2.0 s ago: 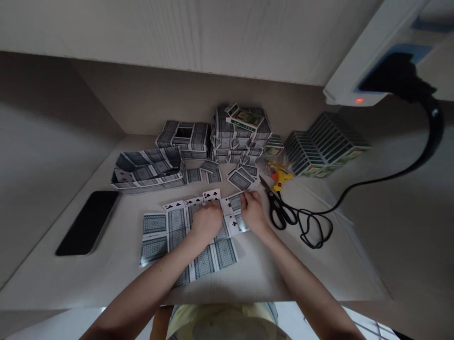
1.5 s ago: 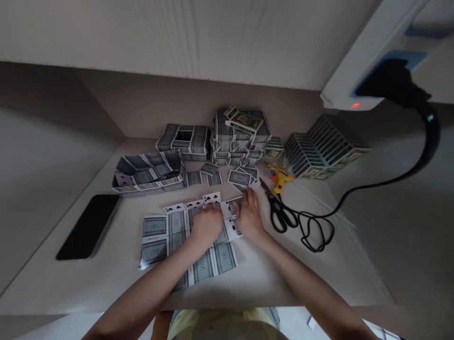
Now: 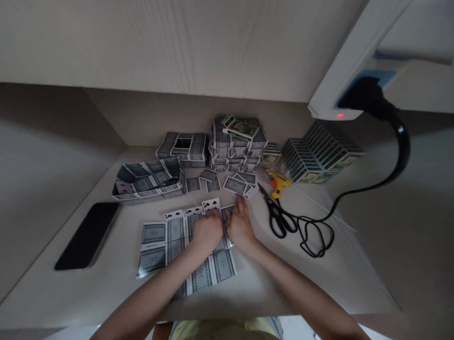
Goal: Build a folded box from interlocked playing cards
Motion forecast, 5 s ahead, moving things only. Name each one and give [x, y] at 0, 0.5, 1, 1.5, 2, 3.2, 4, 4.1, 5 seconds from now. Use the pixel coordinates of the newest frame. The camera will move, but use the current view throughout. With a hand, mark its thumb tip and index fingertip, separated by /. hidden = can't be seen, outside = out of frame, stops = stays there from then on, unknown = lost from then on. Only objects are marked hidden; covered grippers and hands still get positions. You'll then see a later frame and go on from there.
interlocked playing card panel: [190, 248] [204, 241] [210, 239] [211, 238] [209, 239] [215, 239] [214, 241] [213, 245] [199, 253]
left hand: [218, 218]/[216, 219] [230, 225]/[230, 220] [238, 238]/[243, 225] [238, 240]/[243, 224] [234, 235]/[237, 228] [187, 221]/[188, 204] [187, 217]/[177, 199] [184, 223]/[172, 199] [219, 262]/[218, 228]
right hand: [229, 213]/[235, 197] [240, 212]/[240, 197] [245, 215]/[238, 197] [237, 220]/[234, 199] [243, 217]/[238, 198] [242, 221]/[238, 202] [243, 213]/[242, 208] [246, 213]/[244, 212] [233, 212]/[230, 215]

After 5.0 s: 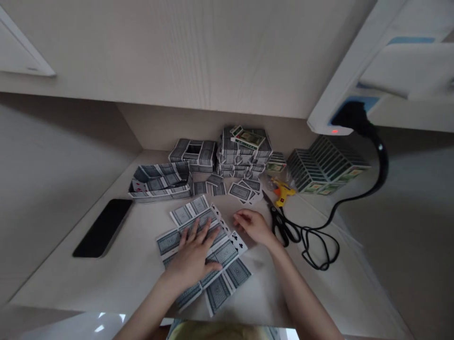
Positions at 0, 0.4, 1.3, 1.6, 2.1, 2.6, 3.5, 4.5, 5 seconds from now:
folded playing card: [215, 180] [215, 180] [214, 185] [214, 186] [218, 185] [220, 185] [223, 189] stops
left hand: [220, 264]/[221, 231] [225, 252]/[209, 227] [226, 197]/[218, 185] [224, 200]/[219, 189] [218, 184]/[220, 186] [218, 183]/[221, 184] [225, 187]/[226, 188] [232, 196]/[230, 196] [230, 193]/[229, 192]
right hand: [236, 216]/[234, 219] [245, 200]/[244, 191] [247, 195]/[247, 198] [243, 197]/[244, 194] [243, 195]/[242, 195] [242, 195]/[240, 195] [239, 199]/[238, 202] [238, 200]/[238, 204] [242, 195]/[240, 201]

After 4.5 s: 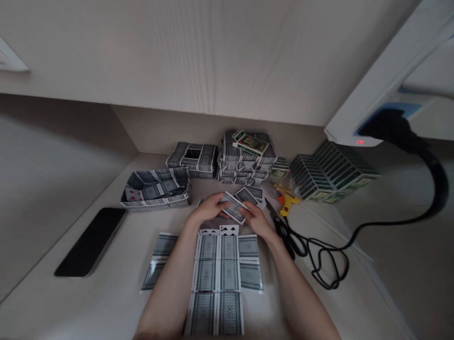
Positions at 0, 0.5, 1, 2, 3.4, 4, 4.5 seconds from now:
playing card strip: [236, 209] [235, 206] [218, 191] [225, 191] [235, 201] [235, 202] [225, 192]
folded playing card: [228, 201] [227, 200] [210, 189] [215, 190] hidden hidden hidden
folded playing card: [224, 213] [224, 213] [224, 213] [245, 197] [247, 204] [246, 204] hidden
left hand: [233, 205]/[232, 205] [232, 202]/[231, 200] [213, 188]/[213, 190] [219, 192]/[218, 188] [233, 202]/[233, 197] [235, 205]/[232, 202] [224, 195]/[221, 190]
right hand: [240, 210]/[240, 214] [244, 204]/[242, 211] [226, 220]/[227, 200] [247, 200]/[251, 196] [243, 205]/[247, 199] [238, 207]/[245, 199] [247, 202]/[253, 193]

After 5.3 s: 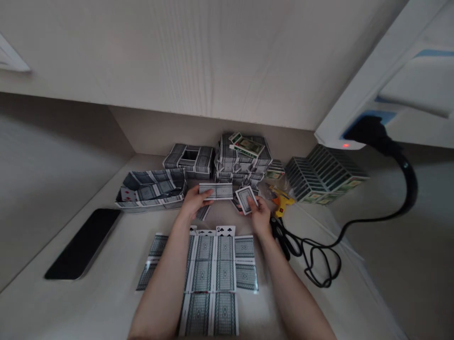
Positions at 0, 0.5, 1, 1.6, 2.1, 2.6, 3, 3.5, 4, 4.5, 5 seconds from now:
playing card strip: [216, 192] [222, 199] [222, 201] [225, 204] [226, 204] [225, 203] [225, 203] [224, 199] stops
gray-backed playing card: [246, 199] [241, 207] [241, 210] [240, 212] [240, 212] [239, 211] [239, 212] [242, 204] stops
left hand: [215, 191]/[211, 189] [220, 198]/[214, 191] [219, 200]/[213, 193] [220, 202]/[214, 195] [221, 202]/[216, 196] [220, 201]/[214, 194] [220, 203]/[215, 196] [218, 196]/[212, 190] stops
right hand: [250, 199]/[249, 199] [241, 204]/[239, 204] [239, 207]/[238, 209] [238, 209]/[237, 211] [240, 208]/[239, 210] [239, 208]/[237, 209] [239, 208]/[238, 210] [242, 205]/[243, 202] [242, 206]/[241, 208] stops

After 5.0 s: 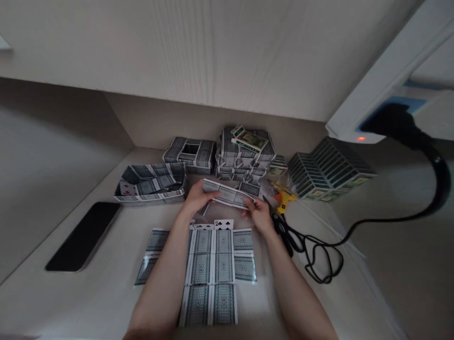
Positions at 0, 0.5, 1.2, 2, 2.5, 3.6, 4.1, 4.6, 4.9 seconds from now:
playing card strip: [226, 195] [224, 192] [227, 192] [227, 200] [229, 199] [232, 190] [239, 179] [231, 188] [226, 190]
gray-backed playing card: [243, 200] [243, 199] [245, 197] [244, 200] [245, 200] [249, 196] [254, 192] [245, 198] [243, 194]
folded playing card: [203, 209] [203, 209] [203, 209] [203, 209] [203, 209] [203, 209] [210, 200] [221, 198] [229, 197]
left hand: [220, 193]/[215, 187] [215, 184]/[211, 175] [214, 191]/[215, 185] [219, 199]/[219, 191] [221, 198]/[222, 190] [214, 196]/[211, 190] [209, 208]/[214, 193] [239, 207]/[241, 195] [236, 207]/[237, 197]
right hand: [244, 200]/[243, 202] [240, 205]/[239, 198] [246, 199]/[245, 199] [245, 199]/[245, 200] [243, 199]/[244, 202] [248, 196]/[247, 197] [251, 195]/[249, 194] [244, 200]/[240, 197] [244, 199]/[242, 199]

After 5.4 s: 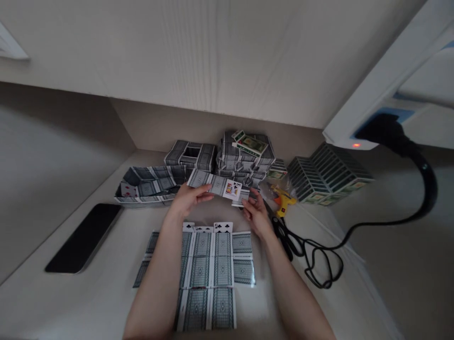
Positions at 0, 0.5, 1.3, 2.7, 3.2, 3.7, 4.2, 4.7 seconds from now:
playing card strip: [215, 184] [215, 180] [223, 187] [219, 195] [218, 196] [223, 197] [228, 199] [228, 199]
gray-backed playing card: [233, 190] [232, 183] [239, 192] [233, 201] [232, 203] [234, 202] hidden hidden
folded playing card: [242, 197] [242, 199] [250, 197] [243, 211] stops
left hand: [213, 188]/[209, 183] [213, 184]/[209, 180] [221, 191]/[217, 185] [216, 197]/[213, 191] [216, 198]/[213, 193] [219, 198]/[217, 191] [226, 200]/[224, 195] [228, 201]/[225, 196]
right hand: [245, 203]/[250, 192] [251, 201]/[251, 199] [248, 201]/[254, 194] [240, 208]/[240, 198] [240, 209]/[241, 200] stops

